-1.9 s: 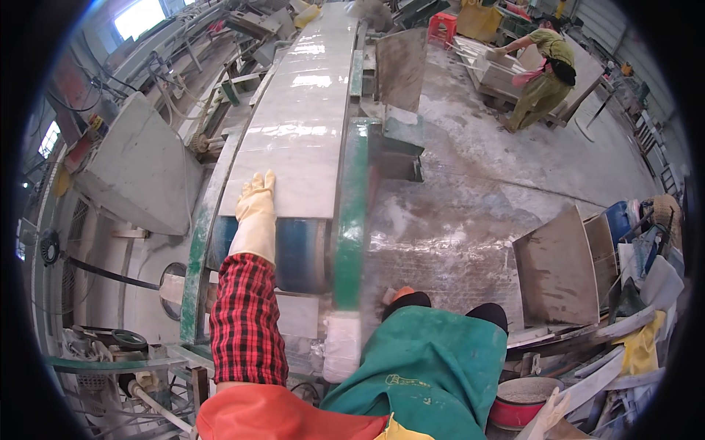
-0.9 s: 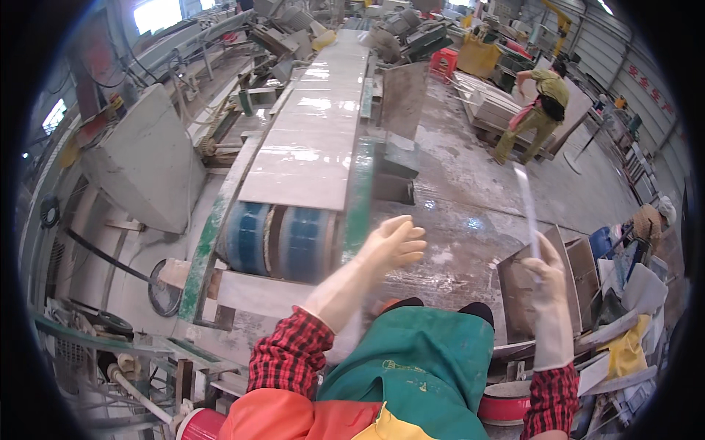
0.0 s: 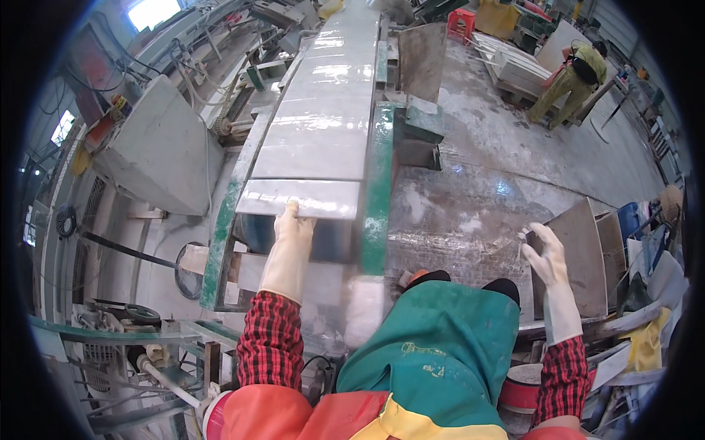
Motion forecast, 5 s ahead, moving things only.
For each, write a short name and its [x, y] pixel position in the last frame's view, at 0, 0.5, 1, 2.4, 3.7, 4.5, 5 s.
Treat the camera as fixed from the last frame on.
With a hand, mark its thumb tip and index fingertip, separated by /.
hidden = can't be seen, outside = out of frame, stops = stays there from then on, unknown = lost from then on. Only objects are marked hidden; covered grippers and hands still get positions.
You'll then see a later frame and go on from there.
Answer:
white marble tile: [298, 198] [298, 195] [302, 191] [321, 174] stops
left hand: [291, 200]/[293, 197] [292, 193]/[296, 192] [288, 194]/[291, 209] [389, 208]/[388, 187] stops
right hand: [527, 248]/[533, 226] [561, 268]/[570, 256] [564, 297]/[573, 286] [592, 366]/[602, 370] [587, 368]/[598, 372] [583, 369]/[593, 373] [580, 370]/[591, 374]

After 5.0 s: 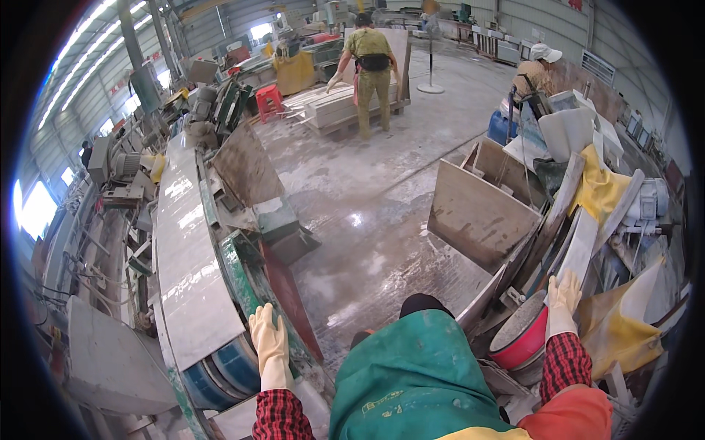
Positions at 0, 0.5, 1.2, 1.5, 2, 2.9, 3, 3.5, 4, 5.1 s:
white marble tile: [579, 247] [576, 252] [578, 236] [425, 207] [230, 346] [217, 356] [217, 354] [216, 353] [215, 350] [210, 345]
left hand: [278, 319]/[268, 307] [279, 319]/[269, 307] [284, 318]/[273, 306] [280, 313]/[274, 304] [229, 357]/[222, 347] [215, 369]/[207, 367] [214, 368]/[207, 366] [211, 367]/[210, 364] [209, 365]/[209, 362] [272, 322]/[262, 306]
right hand: [554, 280]/[569, 270] [550, 289]/[573, 285] [563, 229]/[567, 235] [431, 240]/[432, 209] [272, 338]/[239, 324] [513, 257]/[512, 234] [520, 260]/[521, 238] [524, 267]/[526, 245] [543, 259]/[547, 242] [556, 263]/[563, 255]

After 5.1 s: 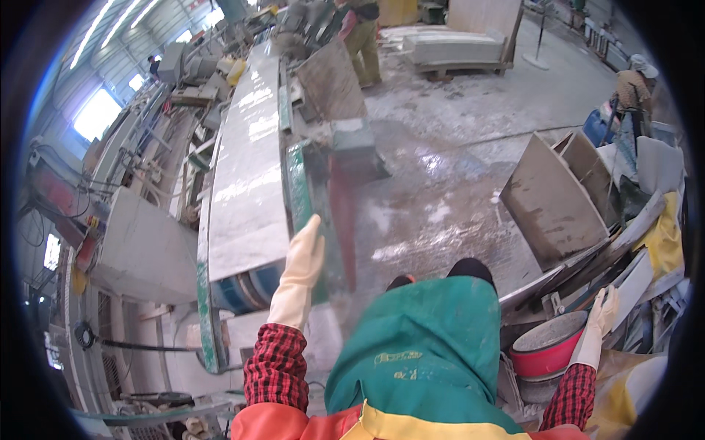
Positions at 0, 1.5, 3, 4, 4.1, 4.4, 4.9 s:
white marble tile: [630, 288] [630, 288] [630, 288] [634, 284] [635, 284] [563, 188] [258, 251]
left hand: [318, 240]/[313, 221] [326, 240]/[319, 220] [326, 239]/[317, 221] [326, 240]/[317, 223] [327, 238]/[318, 222] [336, 228]/[326, 212] [266, 259]/[268, 245]
right hand: [605, 292]/[613, 287] [608, 302]/[617, 294] [593, 310]/[607, 300] [637, 278]/[633, 284] [646, 274]/[638, 282] [562, 228]/[570, 197] [320, 268]/[287, 252]

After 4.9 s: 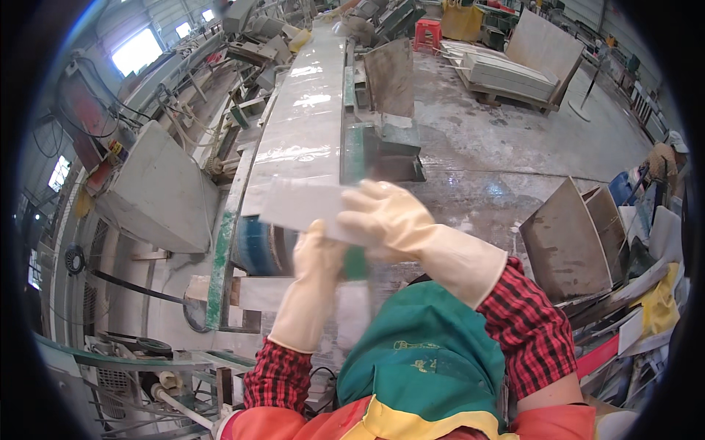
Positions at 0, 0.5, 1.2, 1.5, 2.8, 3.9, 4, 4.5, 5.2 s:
white marble tile: [316, 211] [286, 233] [286, 226] [287, 221] [288, 215] [293, 203] stops
left hand: [318, 222]/[321, 209] [278, 241]/[272, 235] [279, 233]/[277, 231] [278, 230]/[279, 229] [275, 232]/[275, 233] [377, 232]/[378, 214] stops
right hand: [377, 242]/[350, 219] [514, 232]/[518, 202] [579, 314]/[590, 302] [576, 317]/[587, 304] [607, 335]/[615, 338] stops

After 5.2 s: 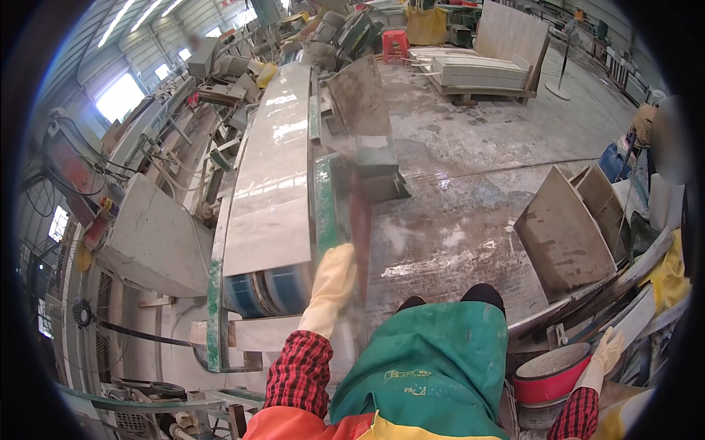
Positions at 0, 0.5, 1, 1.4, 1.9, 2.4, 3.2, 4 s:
white marble tile: [632, 320] [632, 320] [632, 320] [632, 320] [632, 320] [632, 320] [624, 332] [519, 209]

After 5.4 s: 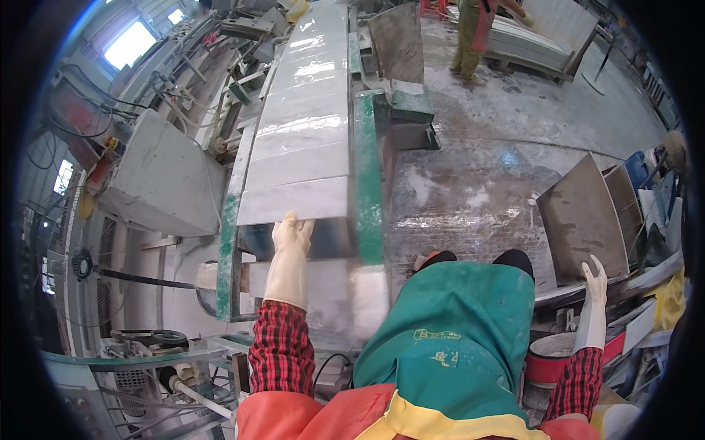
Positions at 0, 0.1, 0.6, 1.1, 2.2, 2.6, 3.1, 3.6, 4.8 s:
white marble tile: [292, 205] [292, 203] [293, 198] [293, 196] [294, 195] [292, 193] [300, 188] stops
left hand: [291, 213]/[288, 206] [291, 212]/[289, 206] [290, 208]/[292, 204] [290, 207]/[292, 202] [297, 201]/[300, 208] [291, 212]/[297, 214] [390, 205]/[390, 180] [389, 205]/[387, 182] [397, 208]/[394, 186]
right hand: [585, 265]/[592, 255] [586, 269]/[593, 260] [584, 268]/[589, 260] [583, 271]/[589, 263] [586, 273]/[592, 264] [622, 300]/[632, 297] [623, 323]/[626, 325] [617, 332]/[627, 336] [599, 348]/[612, 350]

